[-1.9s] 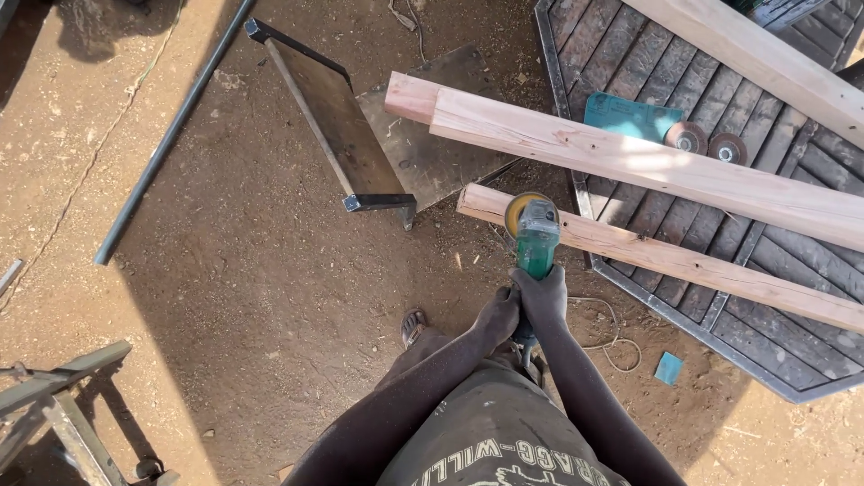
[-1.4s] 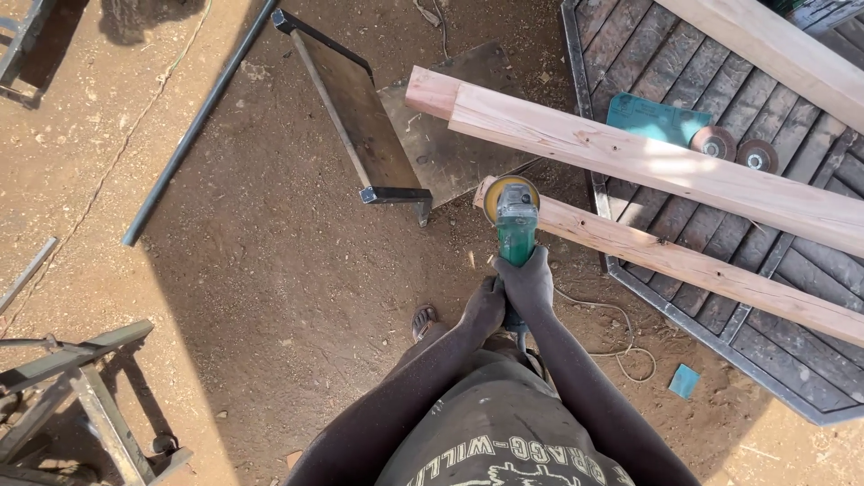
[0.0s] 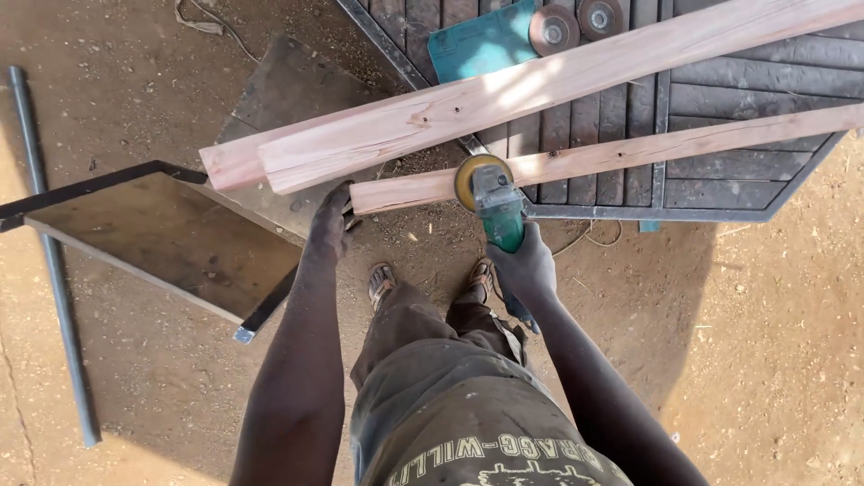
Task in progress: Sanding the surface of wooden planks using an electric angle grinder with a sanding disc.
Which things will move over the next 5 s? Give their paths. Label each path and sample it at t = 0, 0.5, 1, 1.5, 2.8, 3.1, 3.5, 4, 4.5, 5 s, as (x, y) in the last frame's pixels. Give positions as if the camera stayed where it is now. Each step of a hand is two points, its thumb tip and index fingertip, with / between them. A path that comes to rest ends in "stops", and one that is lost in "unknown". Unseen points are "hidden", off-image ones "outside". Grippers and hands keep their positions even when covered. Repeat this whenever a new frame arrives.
green angle grinder with yellow sanding disc: (502, 219) (554, 218) (460, 242) (525, 235) (408, 269) (471, 252) (497, 250) (550, 240) (513, 243) (670, 211)
narrow pale wooden plank: (682, 143) (657, 144) (653, 163) (615, 175) (614, 169) (611, 171) (644, 169) (657, 167) (679, 167) (755, 163)
left hand: (346, 184)/(349, 182) (361, 204)/(359, 216) (350, 220)/(364, 229) (358, 227)/(367, 232) (311, 218)/(363, 222) (344, 209)/(367, 222) (373, 205)/(368, 217) (370, 215)/(369, 224) (364, 229)/(364, 231) (361, 217)/(358, 221)
right hand: (488, 245)/(516, 232) (528, 244)/(562, 239) (449, 270)/(484, 252) (498, 254)/(536, 260) (400, 300)/(433, 270) (454, 277)/(489, 263) (474, 274)/(512, 267) (525, 259)/(562, 252) (503, 270)/(536, 256) (644, 231)/(677, 226)

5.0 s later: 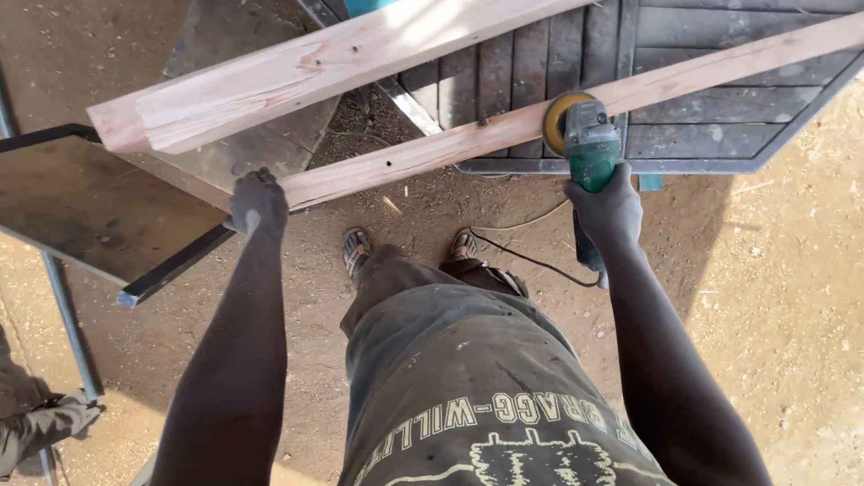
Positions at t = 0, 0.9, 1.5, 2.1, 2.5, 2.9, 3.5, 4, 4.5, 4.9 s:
green angle grinder with yellow sanding disc: (593, 159) (576, 129) (516, 166) (687, 140) (511, 180) (672, 134) (515, 201) (676, 136) (585, 139) (661, 118)
narrow pale wooden plank: (645, 89) (639, 89) (648, 93) (670, 87) (651, 91) (652, 91) (652, 92) (655, 93) (655, 87) (663, 78)
left hand: (267, 175)/(272, 180) (379, 189)/(352, 161) (381, 189)/(354, 164) (385, 192)/(359, 161) (386, 199)/(359, 168) (390, 194)/(352, 168) (386, 194)/(345, 172) (390, 195)/(345, 170) (387, 193)/(351, 166) (380, 185)/(354, 156)
right hand: (562, 184)/(603, 177) (556, 160)/(595, 145) (518, 196)/(543, 168) (651, 161)/(693, 153) (517, 211)/(538, 175) (642, 157)/(685, 154) (518, 225)/(542, 202) (652, 161)/(692, 147) (578, 170)/(612, 148) (635, 147)/(680, 129)

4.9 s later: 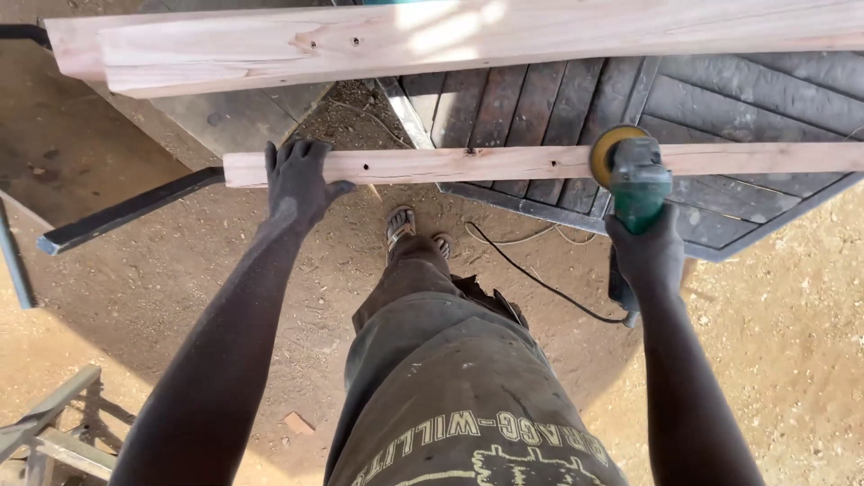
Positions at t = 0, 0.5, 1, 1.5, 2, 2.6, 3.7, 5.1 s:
green angle grinder with yellow sanding disc: (637, 200) (753, 209) outside (737, 223) (739, 217) (668, 222) (822, 201) (772, 206)
left hand: (351, 184)/(331, 146) (352, 186)/(338, 143) (529, 182)/(512, 129) (522, 183)/(512, 146) (490, 178)/(496, 149) (482, 182)/(488, 154) (488, 182)/(488, 152) (490, 185)/(489, 156)
right hand: (605, 220)/(651, 216) (718, 219)/(762, 221) (846, 226)/outside (713, 247)/(749, 240) (701, 234)/(740, 234) (641, 244)/(678, 238) (782, 216)/(826, 216) (742, 227)/(780, 224)

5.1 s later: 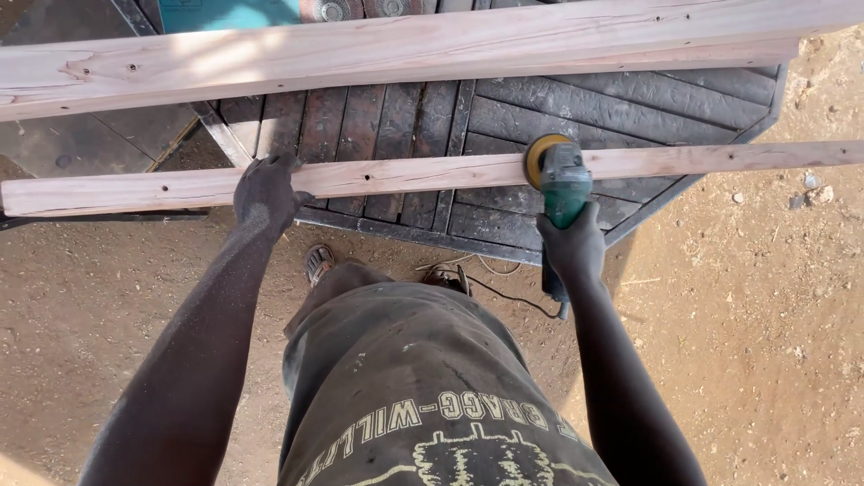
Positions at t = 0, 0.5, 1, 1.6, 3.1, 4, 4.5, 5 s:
green angle grinder with yellow sanding disc: (564, 197) (470, 198) (687, 210) (756, 184) (743, 190) (710, 192) (744, 194) (703, 186)
narrow pale wooden plank: (475, 171) (466, 167) (487, 171) (499, 169) (511, 166) stops
left hand: (303, 196)/(298, 168) (304, 197)/(295, 165) (356, 200)/(341, 156) (500, 167)/(503, 155) (509, 155)/(509, 150) stops
right hand: (540, 219)/(578, 215) (451, 224)/(489, 211) (663, 225)/(693, 227) (729, 198)/(761, 199) (723, 209)/(753, 203) (699, 214)/(724, 201) (719, 213)/(752, 210) (684, 211)/(717, 199)

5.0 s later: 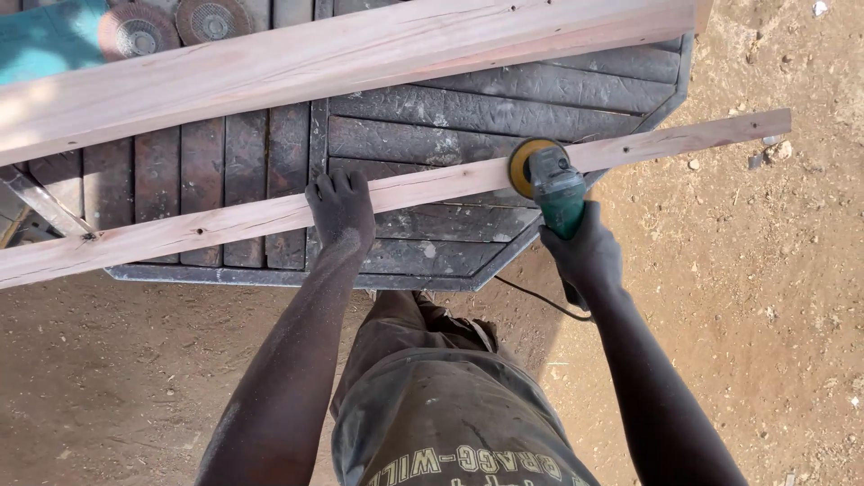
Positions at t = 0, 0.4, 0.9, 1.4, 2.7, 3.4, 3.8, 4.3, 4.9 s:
green angle grinder with yellow sanding disc: (562, 203) (574, 195) (618, 189) (781, 174) (842, 140) (768, 151) (790, 146) (757, 152) (755, 161)
narrow pale wooden plank: (355, 201) (355, 199) (363, 202) (454, 182) (463, 177) (469, 177) (465, 179) (450, 184) (442, 189)
left hand: (359, 190)/(354, 186) (359, 188)/(354, 184) (367, 199)/(353, 180) (554, 132)/(534, 152) (548, 141)/(537, 151) (547, 143)/(538, 151) (551, 141)/(539, 152) stops
right hand: (544, 233)/(579, 215) (551, 221)/(588, 212) (610, 220)/(639, 198) (761, 192)/(787, 186) (814, 150)/(845, 158) (755, 173)/(780, 162) (771, 164)/(797, 159) (740, 172)/(769, 165) (734, 181)/(765, 172)

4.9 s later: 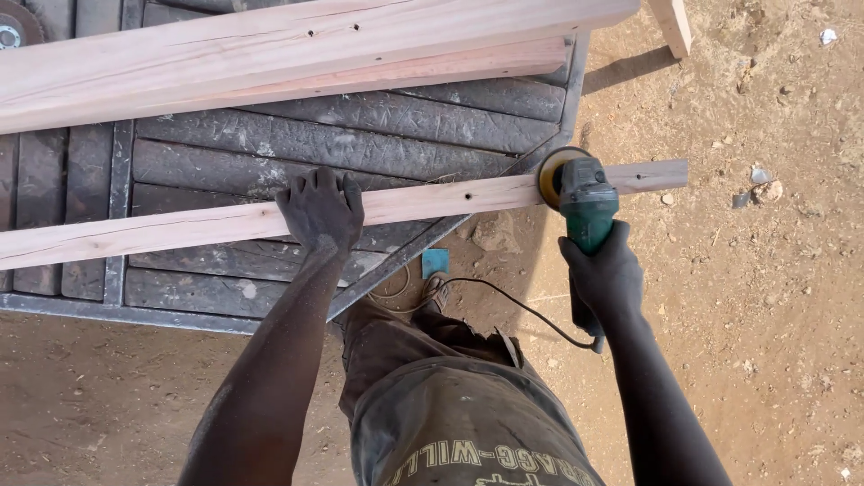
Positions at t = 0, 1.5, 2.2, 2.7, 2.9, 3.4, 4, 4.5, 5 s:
green angle grinder with yellow sanding disc: (589, 221) (550, 253) (736, 235) (576, 237) (637, 222) (643, 220) (649, 234) (465, 247) (354, 258)
narrow pale wooden plank: (170, 231) (180, 229) (186, 224) (198, 220) (196, 222) (191, 223) (185, 224) (138, 239) (129, 232)
left hand: (348, 179)/(337, 186) (349, 174)/(334, 177) (350, 176)/(330, 178) (347, 175)/(337, 184) (347, 174)/(336, 184) (346, 178)/(336, 186) (345, 177)/(335, 185) (290, 177)/(284, 173) outside
right hand: (560, 243)/(604, 235) (532, 279)/(570, 257) (699, 239)/(725, 253) (567, 265)/(604, 239) (611, 241)/(651, 232) (611, 237)/(652, 235) (613, 254)/(656, 254) (449, 279)/(486, 252) (333, 291)/(378, 276)

